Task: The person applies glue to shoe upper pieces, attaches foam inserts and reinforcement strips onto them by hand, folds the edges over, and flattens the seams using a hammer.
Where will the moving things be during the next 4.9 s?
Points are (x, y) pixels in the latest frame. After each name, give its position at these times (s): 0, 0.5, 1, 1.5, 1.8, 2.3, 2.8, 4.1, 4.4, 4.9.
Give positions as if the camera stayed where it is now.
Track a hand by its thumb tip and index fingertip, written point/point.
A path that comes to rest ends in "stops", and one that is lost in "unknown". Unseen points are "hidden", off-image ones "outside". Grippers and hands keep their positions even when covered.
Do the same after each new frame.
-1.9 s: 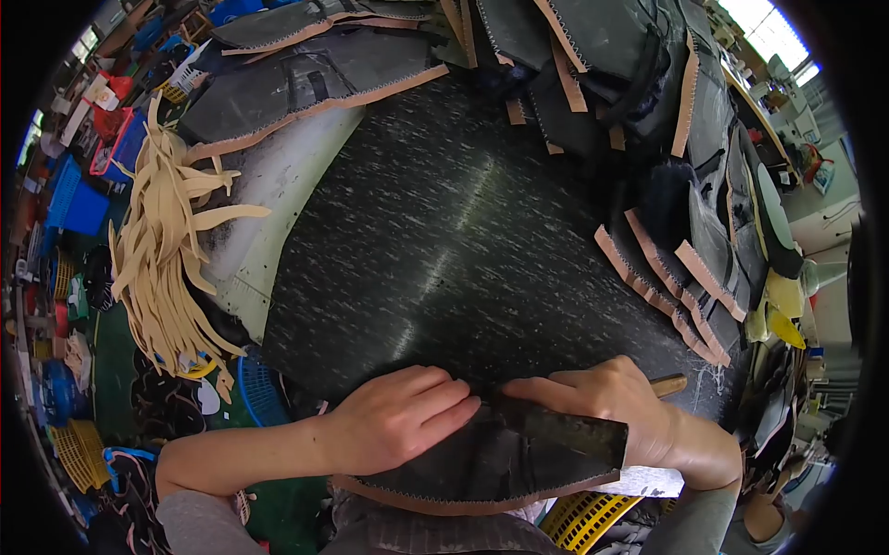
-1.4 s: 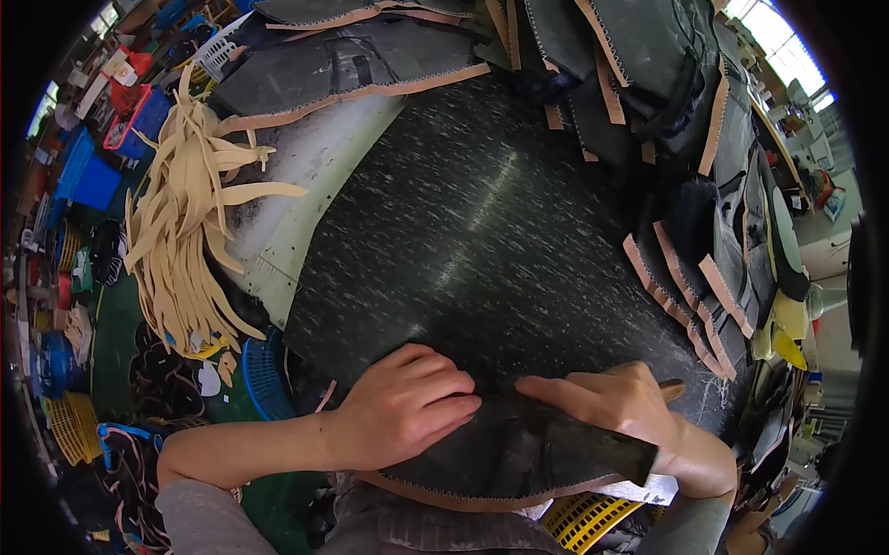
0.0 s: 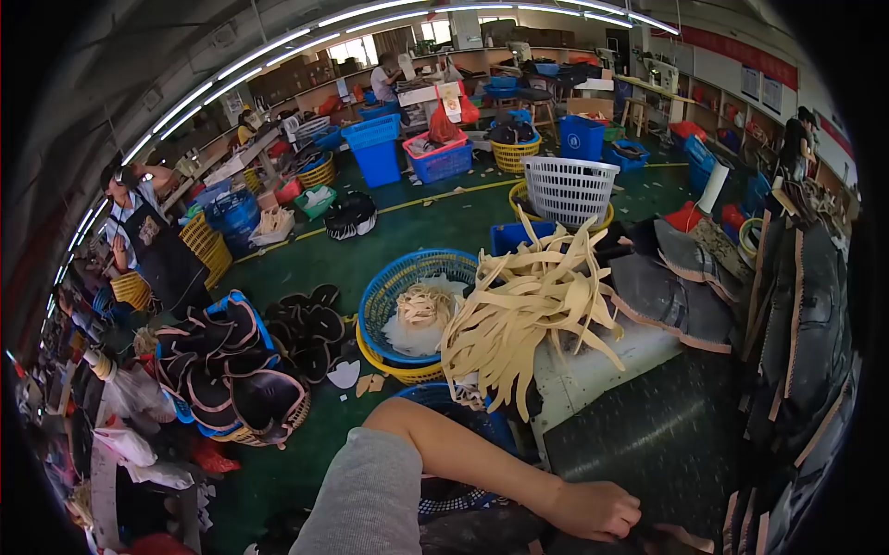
black shoe upper with pink trim: (597, 543) outside outside outside outside outside (610, 534) stops
left hand: (605, 543)/(610, 534) (597, 531)/(616, 529) (597, 530)/(618, 524) (589, 525)/(608, 516) (582, 527)/(600, 520) (579, 530)/(592, 525) outside/(633, 537) (592, 378)/(598, 320) (572, 339)/(580, 282) (567, 334)/(582, 293)
right hand: (630, 488)/(625, 457) (649, 553)/(653, 526) (647, 548)/(649, 524) (637, 545)/(634, 524) (632, 550)/(633, 526) (631, 541)/(635, 519) outside (645, 347)/(647, 316) (620, 309)/(624, 271) (614, 301)/(615, 281)

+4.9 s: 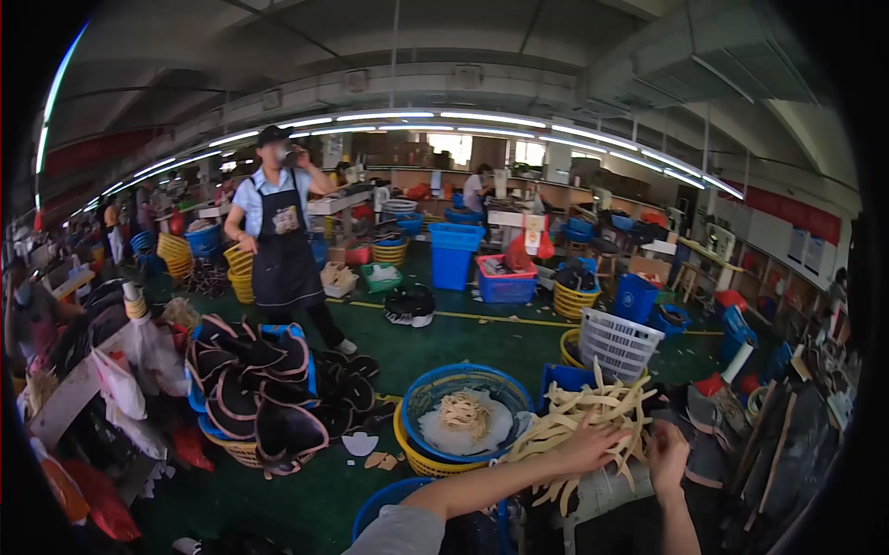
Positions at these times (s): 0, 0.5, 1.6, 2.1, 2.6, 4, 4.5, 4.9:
beige foam strip: hidden (646, 427) outside outside outside outside outside outside
left hand: (610, 457)/(629, 430) (616, 454)/(629, 433) outside outside outside outside outside outside
right hand: (650, 437)/(655, 424) (654, 434)/(658, 424) outside outside outside outside unknown

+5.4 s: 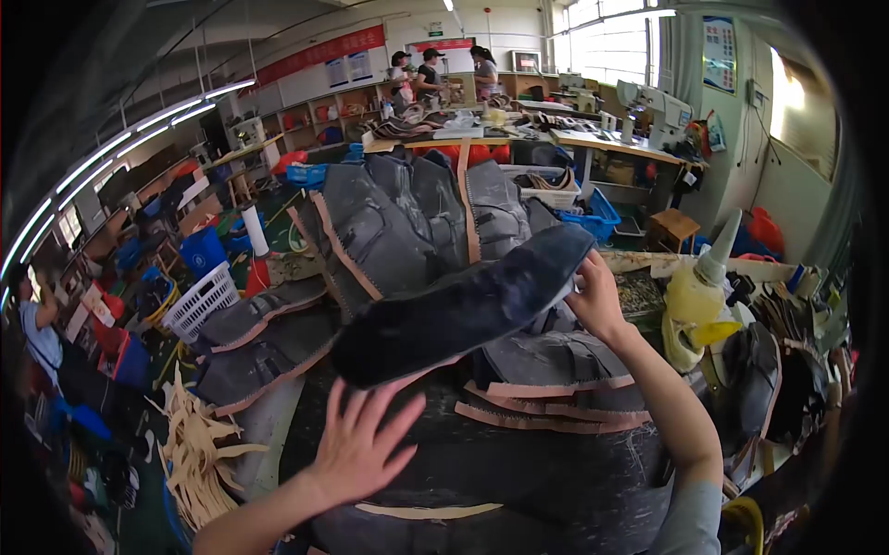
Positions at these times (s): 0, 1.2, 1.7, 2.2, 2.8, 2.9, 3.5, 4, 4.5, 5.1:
black shoe upper with white insert: (465, 308) (395, 278) (310, 354) stops
white notched reinforcement insert: hidden hidden hidden hidden (612, 277) (584, 318) (473, 510) (433, 539) (422, 536) (435, 540)
stack of white inserts: hidden hidden hidden (584, 243) (581, 233) (578, 260) (491, 276) stops
left hand: (413, 447)/(414, 403) (340, 248)/(336, 223) (463, 287)/(473, 270) (571, 288)/(573, 269) (566, 299)/(577, 267) (498, 279)/(530, 238) (432, 522)/(438, 467) outside/(401, 543) outside/(429, 543) outside/(442, 551)
right hand: (550, 289)/(550, 263) (580, 297)/(580, 281) (577, 295)/(579, 282) (619, 259)/(618, 249) (606, 308)/(610, 273) (588, 343)/(584, 307) (548, 512)/(536, 467) (470, 547)/(453, 512) outside/(456, 522) outside

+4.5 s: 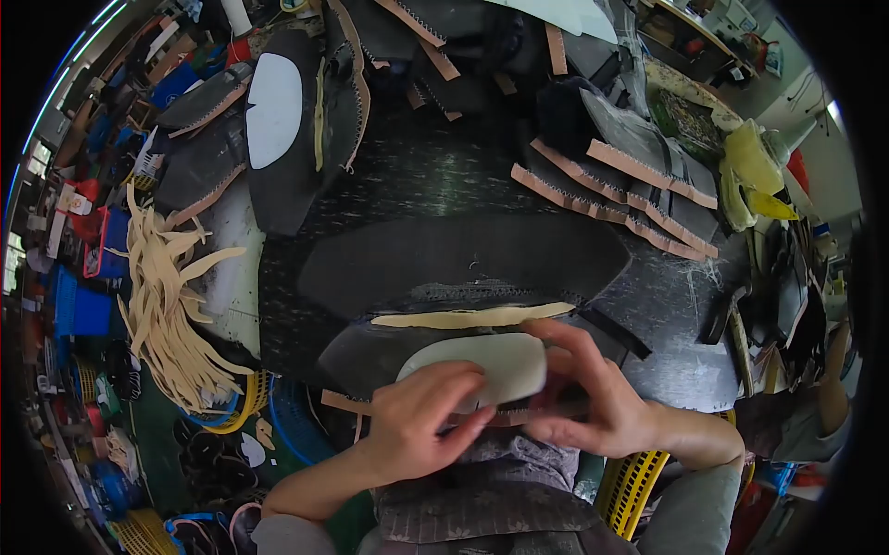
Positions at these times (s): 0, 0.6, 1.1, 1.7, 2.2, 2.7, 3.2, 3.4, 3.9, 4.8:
black shoe upper with pink trim: (465, 305) (480, 298) (500, 315) (471, 357) (474, 367) (461, 370) (427, 377) (426, 377) (432, 375) (562, 284)
white notched reinforcement insert: (479, 368) (482, 371) (466, 389) (426, 388) hidden hidden hidden hidden hidden hidden
left hand: (481, 408)/(480, 378) (477, 415)/(488, 388) (563, 309)/(540, 281) (527, 387)/(543, 347) (423, 351)/(447, 310) (408, 358)/(431, 331) (378, 345)/(388, 323) (375, 348)/(386, 337) (355, 399)/(371, 349) (624, 391)/(633, 330)
right hand: (533, 427)/(530, 343) (572, 441)/(569, 416) (515, 408)/(503, 353) (642, 342)/(633, 305) (533, 404)/(493, 334) (525, 402)/(480, 354) (488, 415)/(444, 359) (489, 414)/(441, 369) (505, 412)/(483, 384) (647, 323)/(608, 317)

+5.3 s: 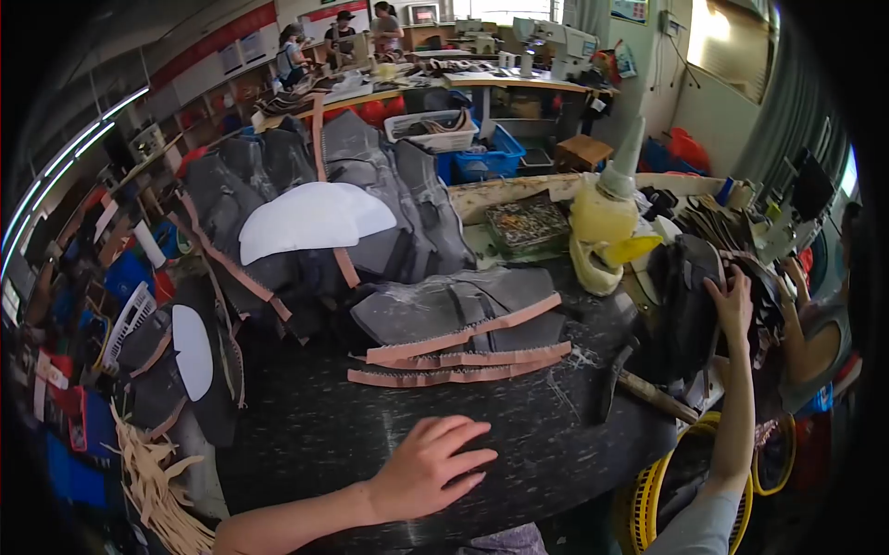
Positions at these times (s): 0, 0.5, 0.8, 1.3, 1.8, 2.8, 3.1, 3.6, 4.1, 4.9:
black shoe upper with pink trim: (456, 308) (460, 280) (498, 169) (377, 468) stops
white notched reinforcement insert: hidden hidden hidden hidden (351, 212) (229, 393) (392, 508) (403, 512) (398, 515) (397, 502)
left hand: (476, 467)/(490, 440) (449, 370)/(474, 336) (390, 399)/(391, 364) (244, 331)/(227, 297) (336, 236)/(309, 198) (159, 444)/(159, 415) (328, 546)/(329, 517) (352, 554)/(363, 529) (403, 549)/(384, 525) (392, 539)/(402, 516)
right hand: (715, 276)/(730, 262) (523, 237)/(507, 212) (534, 370)/(526, 348) (313, 349)/(294, 322) (354, 241)/(325, 198) (318, 340)/(307, 323) (433, 504)/(423, 483) (436, 506)/(407, 465) (424, 513)/(396, 490) (446, 537)/(429, 520)

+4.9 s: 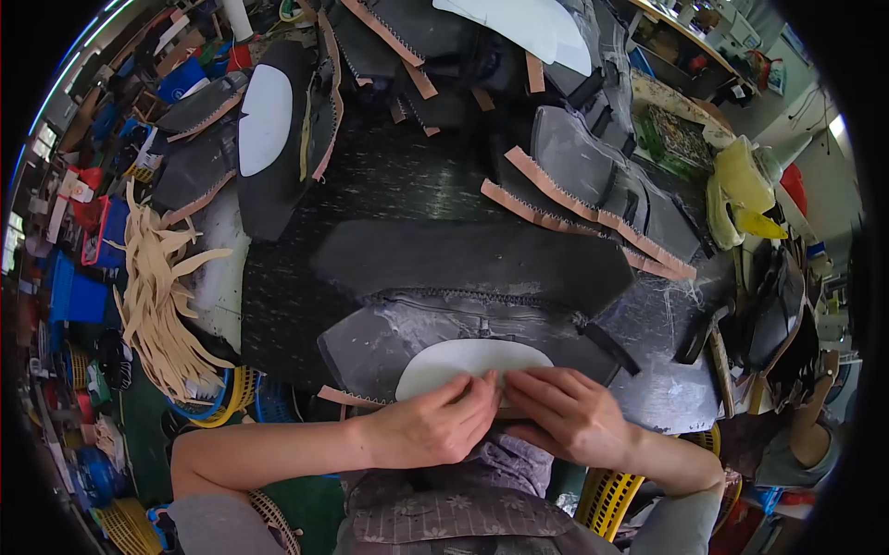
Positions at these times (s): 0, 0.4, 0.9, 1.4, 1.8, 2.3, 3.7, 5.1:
black shoe upper with pink trim: (465, 305) (465, 305) (465, 305) (465, 305) (465, 305) (465, 305) (465, 305) (480, 320)
white notched reinforcement insert: (472, 366) (422, 392) (439, 390) stops
beige foam strip: hidden hidden hidden hidden (76, 270) (316, 395) (462, 339) (458, 336)
left hand: (459, 415)/(485, 387) (427, 454)/(441, 425) (165, 305)/(148, 286) (152, 229)/(144, 222) (69, 272)/(72, 249) (257, 384)/(290, 384) (439, 348)/(447, 329) (416, 296)/(417, 247)
right hand: (523, 430)/(523, 403) (470, 449)/(428, 402) (177, 313)/(155, 306) (167, 290)/(144, 272) (149, 300)/(131, 264) (438, 375)/(423, 357) (529, 368)/(491, 350) (470, 416)/(443, 358)

